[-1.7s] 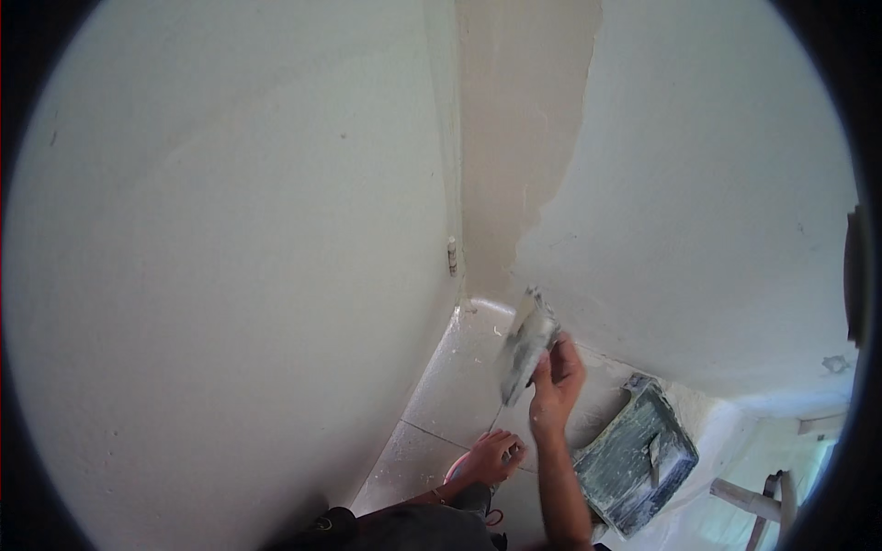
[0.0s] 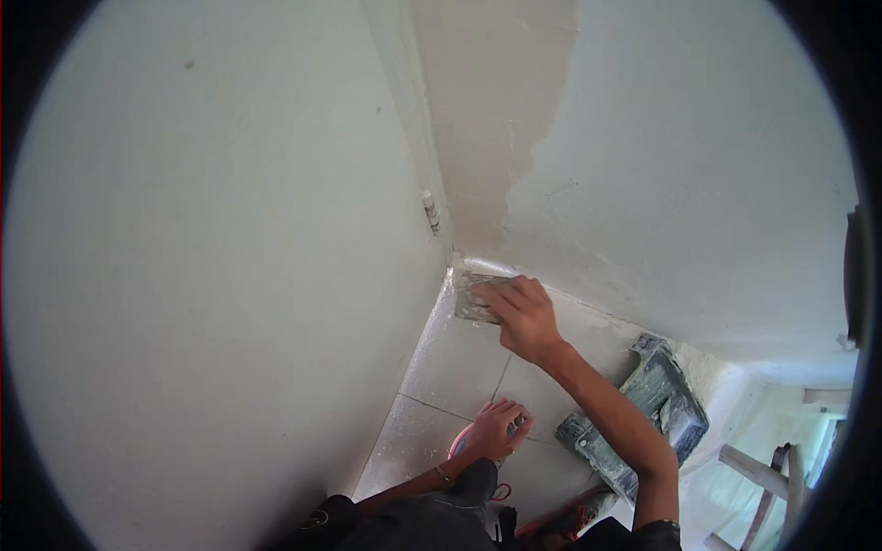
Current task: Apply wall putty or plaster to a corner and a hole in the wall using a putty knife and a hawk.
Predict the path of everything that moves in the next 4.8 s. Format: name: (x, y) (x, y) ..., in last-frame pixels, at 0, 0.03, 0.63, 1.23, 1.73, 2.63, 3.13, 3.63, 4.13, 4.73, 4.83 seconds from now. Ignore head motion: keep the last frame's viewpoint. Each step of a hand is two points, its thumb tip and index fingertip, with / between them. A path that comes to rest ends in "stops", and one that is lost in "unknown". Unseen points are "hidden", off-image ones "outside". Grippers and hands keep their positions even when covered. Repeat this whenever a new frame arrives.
rectangular metal plastering trowel: (488, 299) (496, 299) (507, 294) (497, 235) (501, 267) (494, 239) (497, 270) (497, 228) (501, 257) (493, 242) (491, 248)
right hand: (500, 313)/(480, 292) (507, 314)/(488, 292) (514, 310)/(498, 287) (483, 259)/(467, 243) (501, 284)/(474, 263) (483, 267)/(465, 249) (487, 291)/(469, 270) (483, 257)/(463, 236) (488, 277)/(470, 256) (481, 265)/(465, 248) (480, 270)/(464, 253)

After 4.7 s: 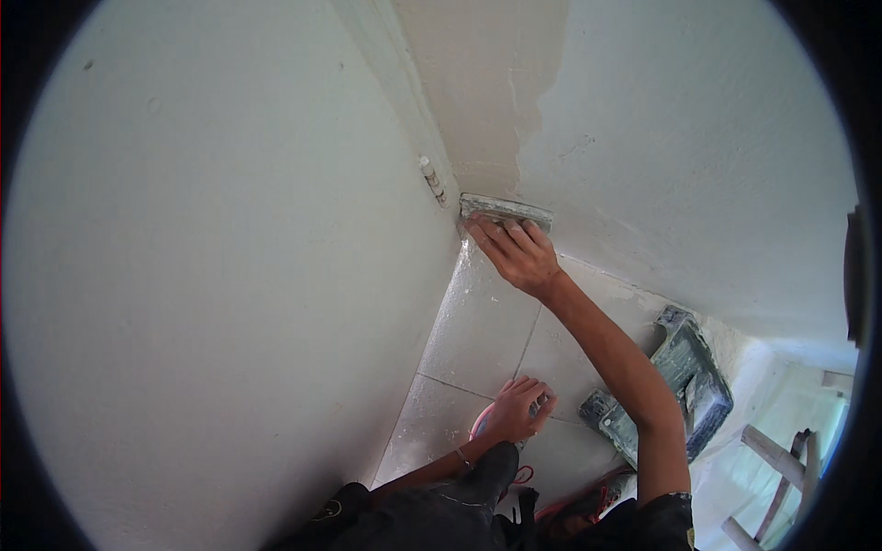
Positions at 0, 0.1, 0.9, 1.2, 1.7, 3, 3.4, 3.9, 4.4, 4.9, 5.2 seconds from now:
rectangular metal plastering trowel: (506, 215) (504, 220) (506, 241) (545, 304) (558, 387) (561, 364) (561, 361) (545, 346) (544, 348) (546, 347) (557, 354)
putty knife with dark handle: (690, 394) (690, 394) (690, 394) (690, 394) (690, 394) (652, 448) (648, 411) (600, 416) (590, 404) (588, 397) (593, 395)
left hand: (550, 403)/(547, 399) (551, 402)/(548, 398) (553, 401)/(549, 398) (543, 386)/(544, 376) (551, 368)/(585, 363) (541, 346)/(572, 342) (542, 341)/(564, 335) (522, 333)/(551, 326) (528, 342)/(533, 322) (527, 338)/(532, 324) (548, 354)/(548, 334)
right hand: (494, 240)/(475, 224) (495, 245)/(475, 228) (498, 265)/(482, 247) (549, 300)/(537, 270) (594, 387)/(590, 382) (662, 451)/(663, 437) (647, 433)/(652, 416) (600, 437)/(608, 411) (581, 421)/(590, 397) (579, 415)/(588, 389) (580, 409)/(590, 383)

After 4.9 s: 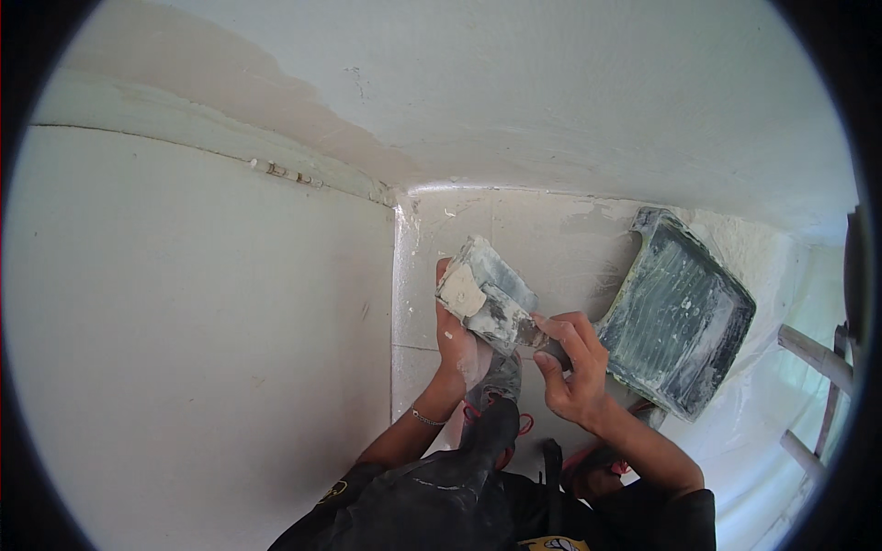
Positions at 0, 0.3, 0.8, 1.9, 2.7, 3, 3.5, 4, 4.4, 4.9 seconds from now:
rectangular metal plastering trowel: (487, 287) (494, 291) (459, 302) (383, 330) (388, 327) (396, 334) (402, 336) (406, 339) stops
putty knife with dark handle: (520, 329) (522, 326) (526, 252) (397, 222) (415, 238) (402, 216) (387, 213) (398, 212) (407, 220) (414, 233)
left hand: (457, 282)/(467, 267) (482, 293)/(479, 272) (432, 293)/(450, 274) (340, 337)/(370, 307) (336, 351)/(375, 292) (334, 346)/(385, 300) (337, 350)/(389, 295) (349, 353)/(395, 304) (336, 357)/(397, 306) (360, 344)/(401, 302)
right hand: (541, 355)/(540, 323) (539, 348)/(537, 315) (545, 291)/(547, 259) (392, 259)/(397, 229) (407, 270)/(406, 241) (396, 259)/(400, 228) (379, 256)/(383, 225) (394, 254)/(397, 227) (399, 260)/(402, 233) (421, 268)/(416, 247)

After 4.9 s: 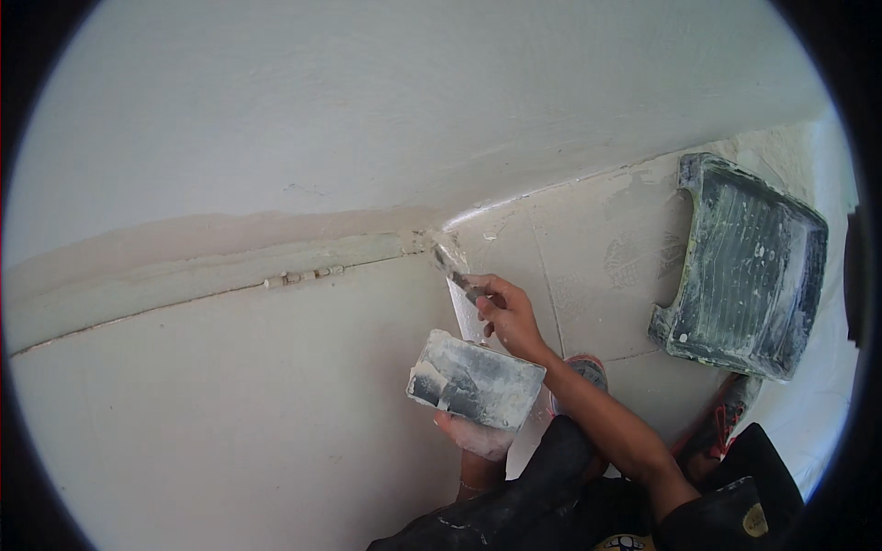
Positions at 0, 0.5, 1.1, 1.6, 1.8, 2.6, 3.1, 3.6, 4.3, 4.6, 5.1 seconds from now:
rectangular metal plastering trowel: (475, 380) (481, 379) (456, 353) (476, 364) (482, 369) (444, 338) (445, 338) (455, 347) (492, 396) (495, 399) (492, 407)
putty knife with dark handle: (456, 275) (451, 259) (524, 319) (517, 364) (500, 352) (534, 371) (521, 364) (552, 338) (567, 352) (547, 363) (493, 267)
left hand: (427, 405)/(462, 349) (436, 391)/(465, 347) (418, 360)/(440, 326) (453, 357)/(450, 338) (457, 361)/(456, 343) (427, 345)/(421, 335) (454, 355)/(440, 352) (434, 351)/(427, 334) (488, 385)/(513, 366) (511, 378)/(522, 368) (487, 398)/(503, 387)
right hand: (479, 304)/(467, 284) (487, 270)/(468, 256) (552, 331)/(535, 311) (553, 374)/(538, 352) (539, 365)/(521, 342) (568, 387)/(557, 361) (552, 382)/(543, 358) (597, 347)/(575, 318) (609, 330)/(580, 315) (586, 340)/(563, 330) (522, 296)/(511, 269)

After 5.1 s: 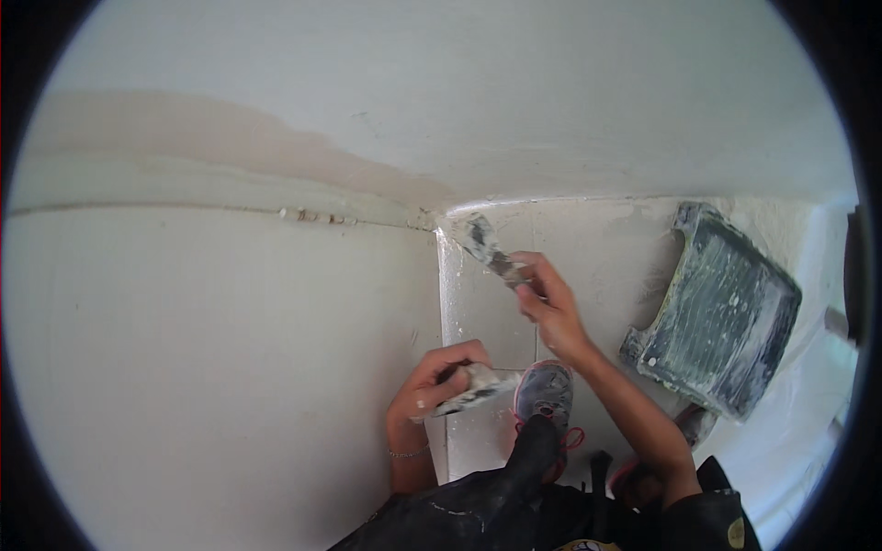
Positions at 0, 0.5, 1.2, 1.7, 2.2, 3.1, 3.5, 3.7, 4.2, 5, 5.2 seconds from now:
rectangular metal plastering trowel: (474, 390) (455, 376) (463, 376) (468, 380) (471, 378) (468, 384) (471, 386) (474, 386) stops
putty knife with dark handle: (495, 256) (437, 256) (429, 247) (431, 254) (446, 258) (430, 245) (433, 245) (430, 253) (432, 245) (438, 248) (435, 259)
left hand: (473, 378)/(485, 373) (441, 362)/(459, 359) (446, 363)/(463, 357) (460, 367)/(476, 360) (463, 364)/(480, 357) (452, 373)/(475, 364) (456, 372)/(475, 367) (461, 377)/(480, 367) (464, 374)/(482, 370) stops
right hand: (516, 290)/(511, 263) (445, 291)/(445, 257) (431, 285)/(433, 252) (448, 288)/(441, 258) (456, 287)/(455, 262) (435, 278)/(433, 248) (438, 280)/(438, 250) (437, 288)/(435, 258) (437, 277)/(435, 249) (446, 282)/(443, 253) (445, 290)/(441, 261)

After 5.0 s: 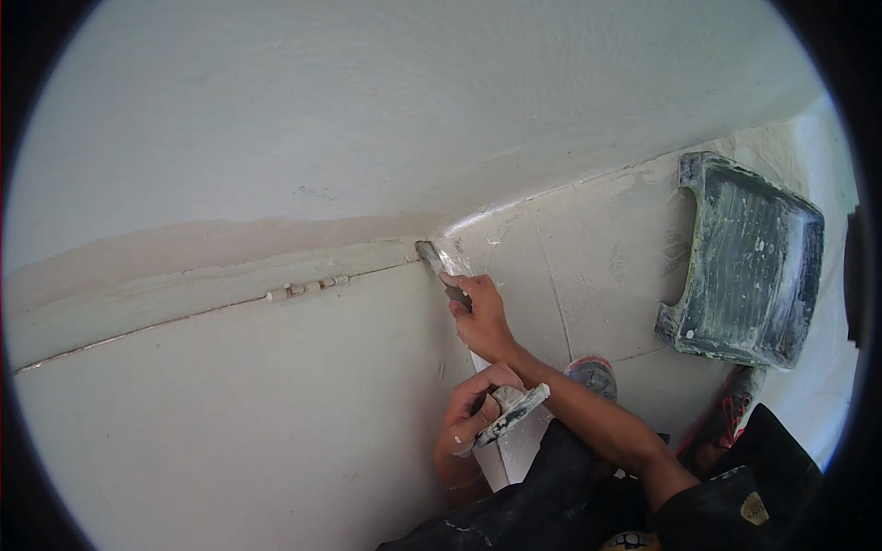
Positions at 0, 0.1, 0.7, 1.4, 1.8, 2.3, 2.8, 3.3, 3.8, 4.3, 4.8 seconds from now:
rectangular metal plastering trowel: (511, 413) (511, 412) (511, 411) (517, 412) (514, 414) (522, 408) (524, 425) (523, 426) (521, 430) (520, 426) (525, 423)
putty knife with dark handle: (442, 274) (443, 286) (481, 278) (459, 268) (470, 263) (461, 261) (467, 270) (450, 258) (456, 271) (447, 253) (450, 260)
left hand: (498, 407)/(518, 389) (495, 404)/(516, 391) (492, 405)/(515, 388) (511, 394)/(527, 382) (507, 398)/(534, 384) (520, 386)/(535, 381) (523, 406)/(548, 397) (526, 403)/(545, 399) (527, 411)/(551, 400) (528, 407)/(550, 396) (534, 405)/(558, 395)
right hand: (459, 306)/(449, 278) (460, 314)/(449, 287) (494, 309)/(482, 284) (469, 274)/(459, 261) (488, 274)/(472, 257) (472, 265)/(459, 253) (484, 273)/(468, 260) (460, 256)/(447, 247) (468, 271)/(454, 261) (456, 249)/(439, 245) (461, 262)/(446, 253)

